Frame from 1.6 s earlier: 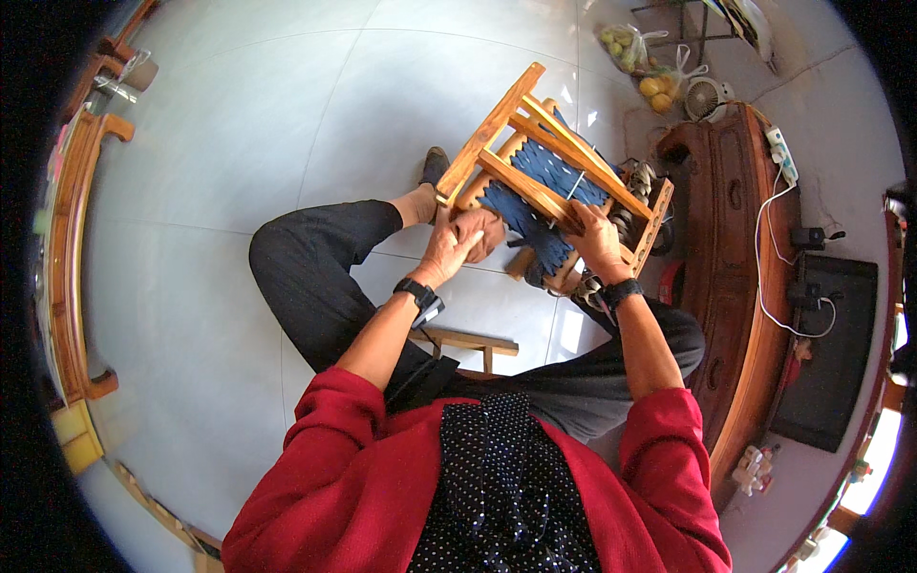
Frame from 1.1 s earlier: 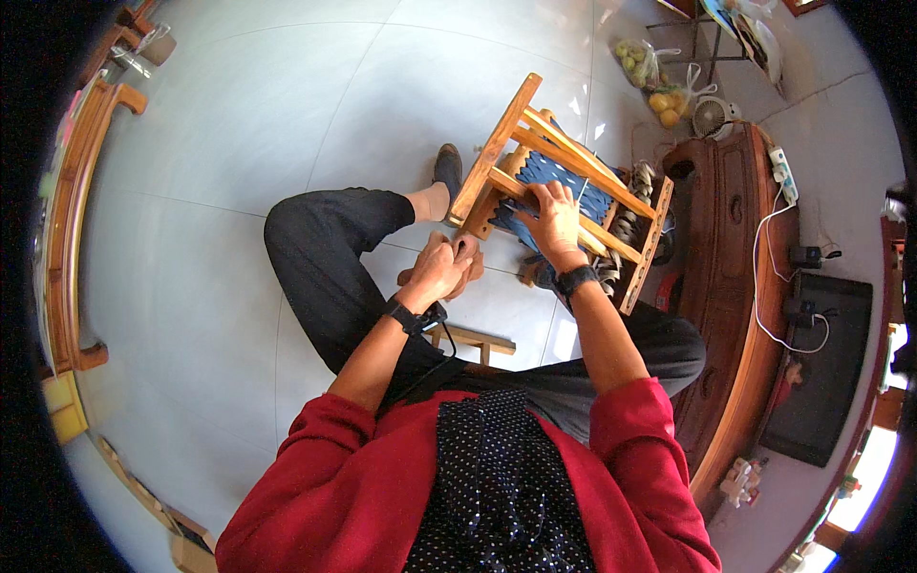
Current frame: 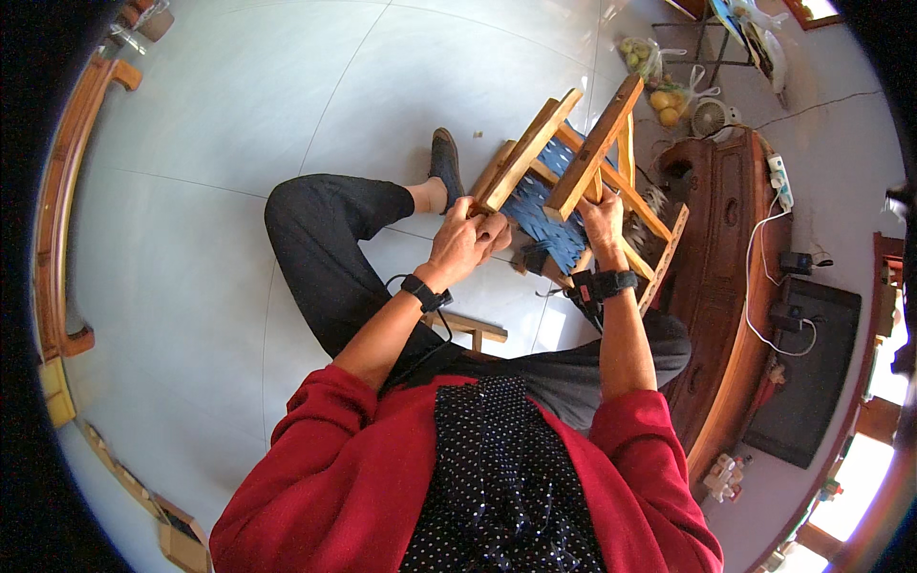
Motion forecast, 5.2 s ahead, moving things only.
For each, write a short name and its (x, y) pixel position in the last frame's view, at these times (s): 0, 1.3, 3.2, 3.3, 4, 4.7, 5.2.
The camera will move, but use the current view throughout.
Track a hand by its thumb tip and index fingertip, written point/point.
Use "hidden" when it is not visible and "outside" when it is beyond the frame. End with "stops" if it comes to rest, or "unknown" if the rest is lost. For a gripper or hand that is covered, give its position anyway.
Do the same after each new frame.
brown cloth: (491, 233) (562, 131) (581, 117) (583, 115) (503, 198) (577, 120) (558, 137)
left hand: (491, 231)/(489, 223) (552, 121)/(565, 121) (579, 109)/(571, 111) (581, 108)/(573, 108) (505, 189)/(510, 188) (572, 113)/(571, 112) (567, 117)/(557, 127)
right hand: (569, 192)/(575, 189) (561, 214)/(563, 197) stops

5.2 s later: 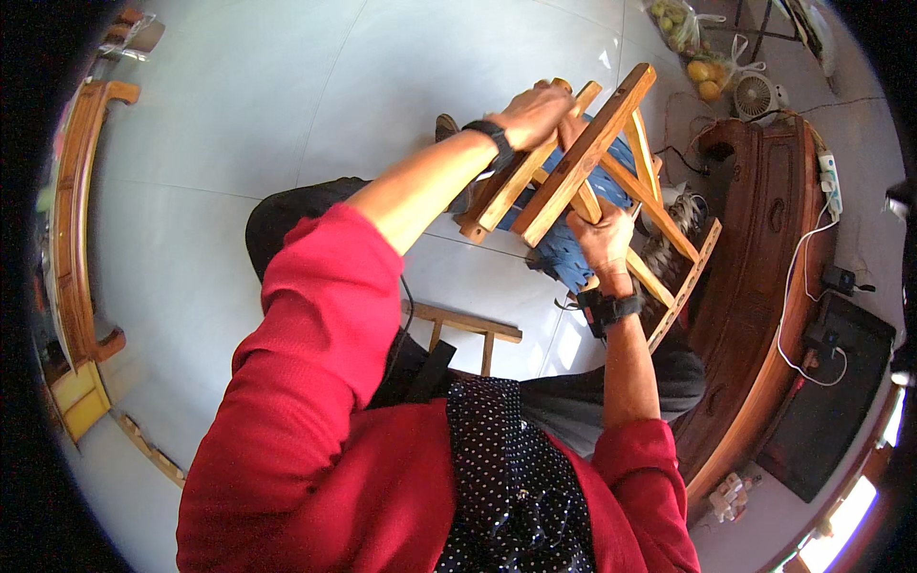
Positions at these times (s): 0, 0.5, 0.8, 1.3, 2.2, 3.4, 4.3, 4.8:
wooden folding stool with brown woven seat: (613, 193) (614, 196) (616, 193) (616, 194) (612, 201) (614, 195) (614, 191) (665, 254)
brown cloth: (569, 129) (497, 220) (509, 211) (499, 219) (604, 95) (561, 142) (463, 121) (452, 198)
left hand: (578, 105)/(568, 116) (488, 209)/(505, 202) (497, 202)/(510, 191) (498, 210)/(506, 200) (602, 85)/(596, 85) (567, 126)/(553, 130) (467, 88)/(464, 78) (454, 180)/(451, 152)
right hand: (570, 219)/(578, 205) (571, 210)/(580, 203) (572, 210)/(583, 207) (571, 213)/(580, 206) (572, 225)/(574, 209) (566, 223)/(574, 206) (572, 206)/(583, 196) (669, 231)/(666, 250)

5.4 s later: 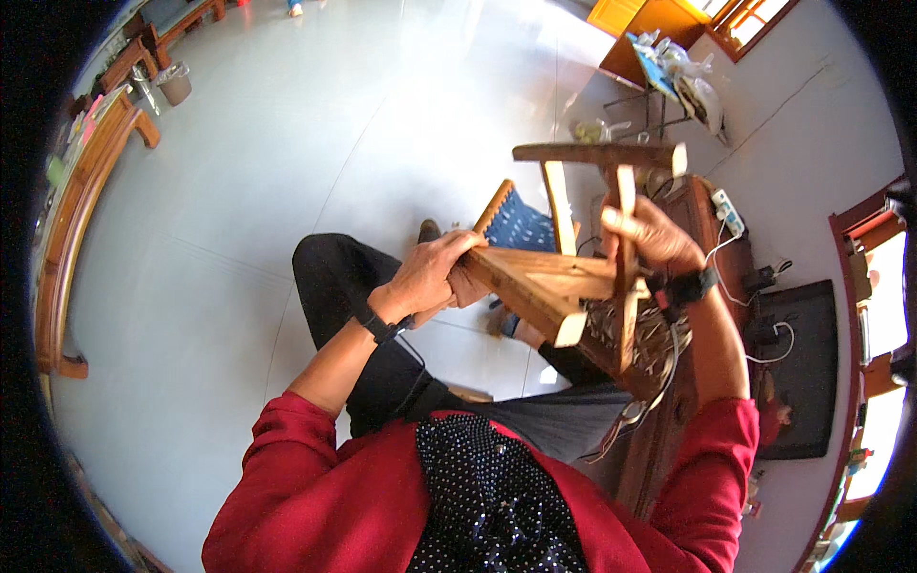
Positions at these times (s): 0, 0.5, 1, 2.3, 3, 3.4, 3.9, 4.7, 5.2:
wooden folding stool with brown woven seat: (602, 272) (538, 257) (539, 247) (550, 272) stops
brown cloth: (461, 284) (464, 309) (467, 272) (434, 193) (501, 230) (517, 210) (528, 199) (531, 196) (473, 271)
left hand: (462, 274)/(482, 240) (466, 301)/(466, 279) (480, 248)/(482, 246) (438, 176)/(436, 169) (492, 230)/(504, 226) (515, 208)/(514, 210) (520, 196)/(522, 196) (526, 193)/(524, 193) (468, 264)/(476, 261)
right hand: (600, 217)/(607, 236) (525, 216)/(534, 223) (554, 207)/(554, 203) (531, 276)/(534, 275) (515, 296)/(524, 298) (517, 299)/(526, 300) (518, 302)/(528, 303) (520, 301)/(529, 303) (522, 293)/(529, 293)

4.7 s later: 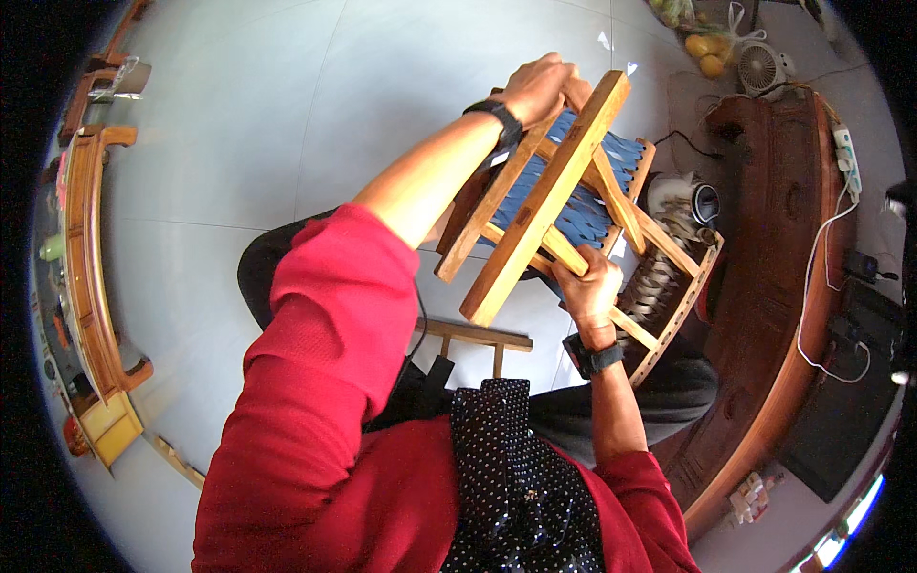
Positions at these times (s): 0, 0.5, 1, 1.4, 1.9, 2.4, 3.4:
wooden folding stool with brown woven seat: (599, 232) (601, 226) (602, 230) (602, 226) (610, 215) stops
brown cloth: (575, 93) (478, 239) (546, 141) (487, 226) (474, 244) (470, 251) (479, 242)
left hand: (567, 89)/(563, 87) (470, 228)/(482, 224) (533, 134)/(539, 127) (468, 220)/(484, 217) (461, 240)/(465, 235) (457, 246)/(464, 235) (463, 243)/(471, 229)
right hand: (557, 261)/(570, 262) (561, 247)/(572, 244) (564, 248)/(577, 244) (565, 243)/(577, 241) (572, 234)/(585, 225) stops

